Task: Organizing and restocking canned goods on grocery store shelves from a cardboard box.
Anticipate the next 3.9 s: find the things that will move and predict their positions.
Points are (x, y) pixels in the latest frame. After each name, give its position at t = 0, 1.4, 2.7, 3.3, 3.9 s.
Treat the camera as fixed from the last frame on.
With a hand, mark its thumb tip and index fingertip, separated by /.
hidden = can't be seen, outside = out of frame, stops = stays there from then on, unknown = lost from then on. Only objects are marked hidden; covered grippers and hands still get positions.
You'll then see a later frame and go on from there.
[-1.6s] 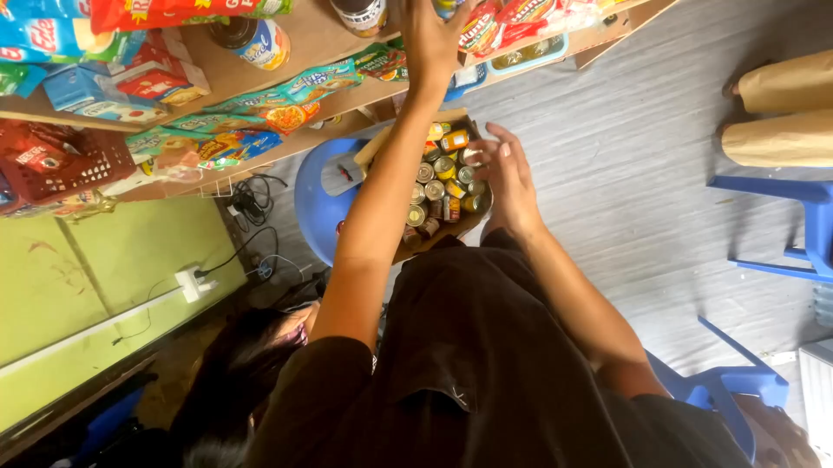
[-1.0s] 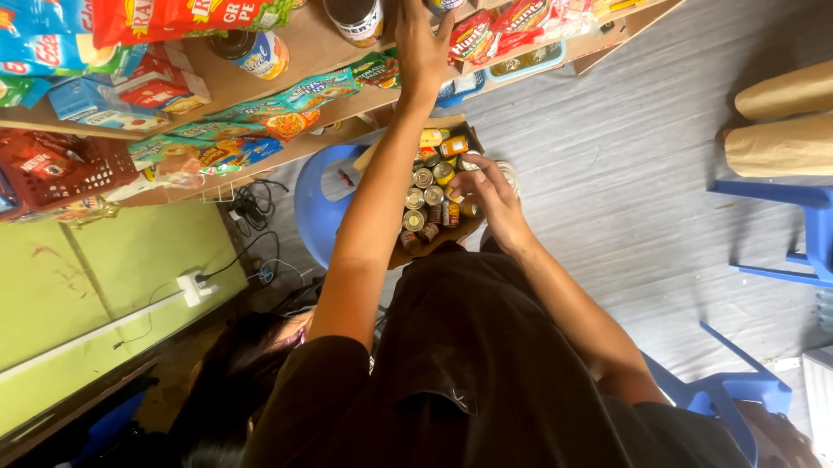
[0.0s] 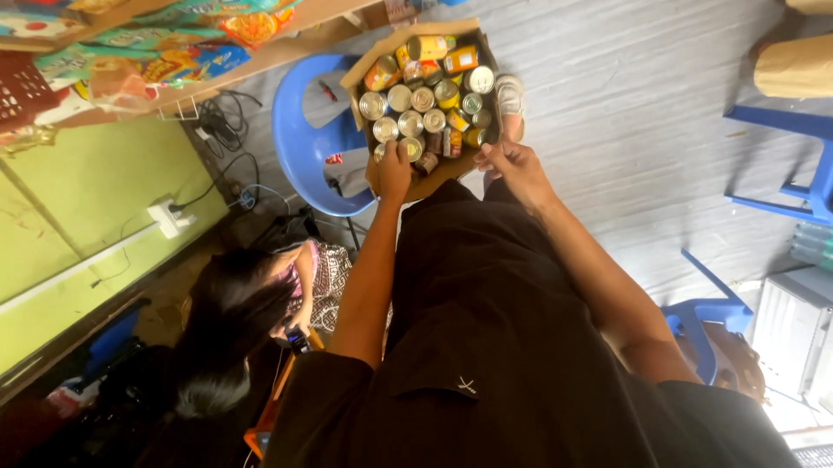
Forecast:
light blue and yellow can: (433, 142) (421, 110) (454, 141) (533, 156) (497, 174)
left hand: (406, 141)/(404, 147) (424, 117)/(428, 100) (435, 148)/(431, 110) (514, 234)/(511, 219) (476, 156)/(457, 104)
right hand: (486, 147)/(479, 161) (472, 158)/(473, 157) (459, 153)/(455, 112) (566, 102)/(494, 110) (472, 182)/(500, 117)

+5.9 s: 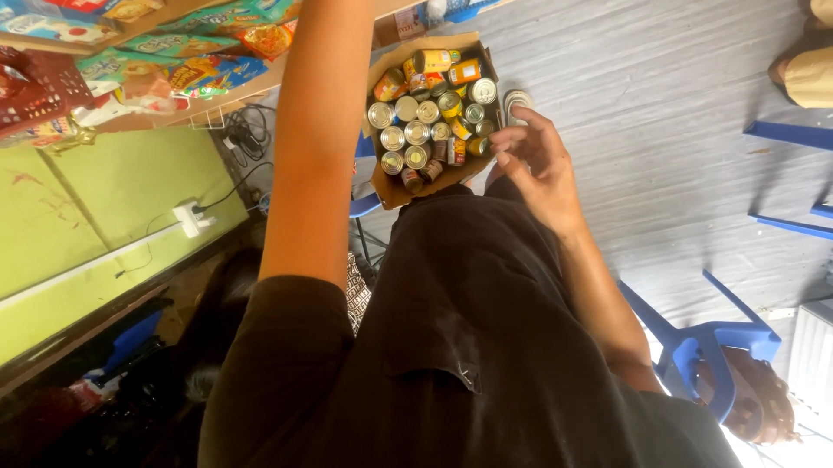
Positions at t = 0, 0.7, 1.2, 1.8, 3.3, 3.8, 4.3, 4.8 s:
white and red pull-tab can: (411, 179) (412, 173) (412, 171) (405, 170) (529, 179) (526, 194) (573, 199) (570, 209)
right hand: (499, 156)/(513, 111) (484, 157)/(482, 141) (462, 174)/(463, 161) (460, 173)/(460, 160) (503, 179)/(551, 93) (500, 198)/(558, 90) (526, 177)/(567, 98) (520, 189)/(538, 120)

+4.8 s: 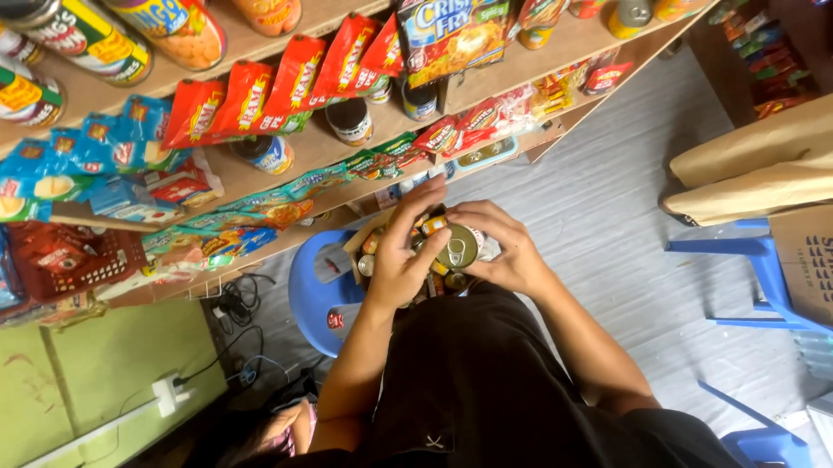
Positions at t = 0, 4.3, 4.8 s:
left hand: (450, 233)/(444, 193) (466, 192)/(448, 167) (389, 252)/(388, 257)

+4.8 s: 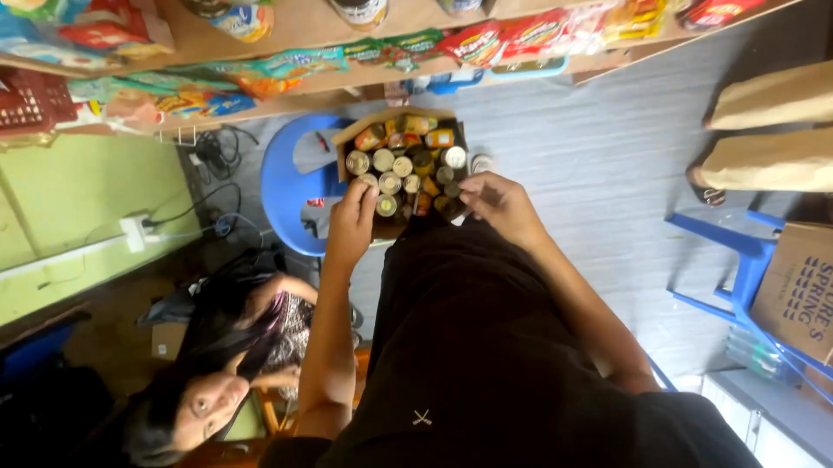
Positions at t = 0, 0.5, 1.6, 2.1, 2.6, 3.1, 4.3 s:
white-labelled can with brown lid: hidden (381, 205) (387, 212) (394, 202) (392, 203) (384, 172) (523, 157)
left hand: (374, 187)/(372, 190) (367, 186)/(361, 171) (397, 224)/(390, 207) (401, 213)/(397, 197) (401, 214)/(396, 199) (378, 183)/(381, 169) (526, 174)/(525, 119)
right hand: (464, 195)/(461, 186) (438, 225)/(432, 200) (415, 226)/(416, 214) (427, 224)/(429, 215) (428, 234)/(432, 225) (424, 216)/(426, 207) (531, 194)/(525, 138)

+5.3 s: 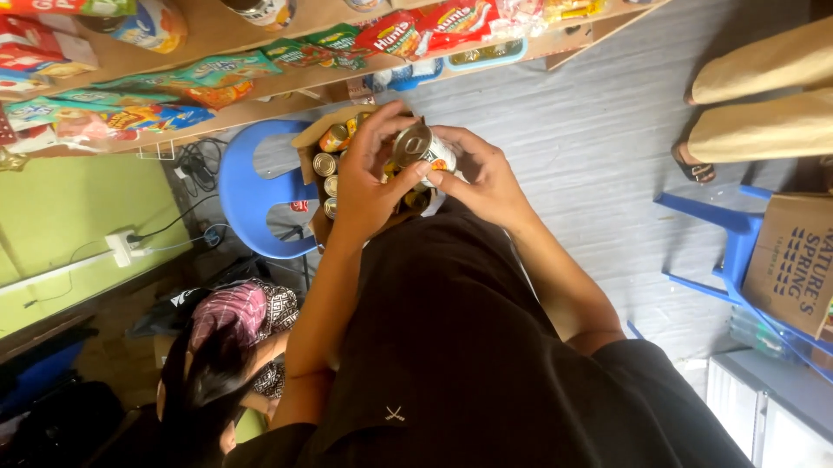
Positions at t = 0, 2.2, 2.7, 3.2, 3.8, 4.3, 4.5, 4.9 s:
left hand: (426, 166)/(399, 106) (389, 167)/(375, 142) (386, 171)/(373, 146) (352, 178)/(339, 157) (340, 187)/(339, 203) (368, 187)/(364, 171) (386, 186)/(384, 170) (405, 184)/(394, 164)

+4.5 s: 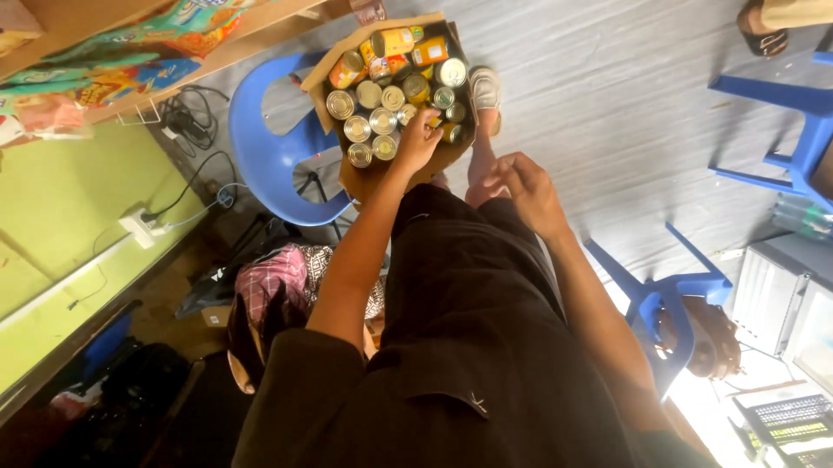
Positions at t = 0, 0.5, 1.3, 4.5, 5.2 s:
short yellow can: (433, 122) (434, 113) (513, 104) hidden hidden
left hand: (440, 129)/(436, 111) (451, 120)/(434, 97) (519, 127)/(493, 99) outside outside
right hand: (502, 165)/(493, 171) (501, 183)/(502, 181) (540, 113)/(537, 73) unknown

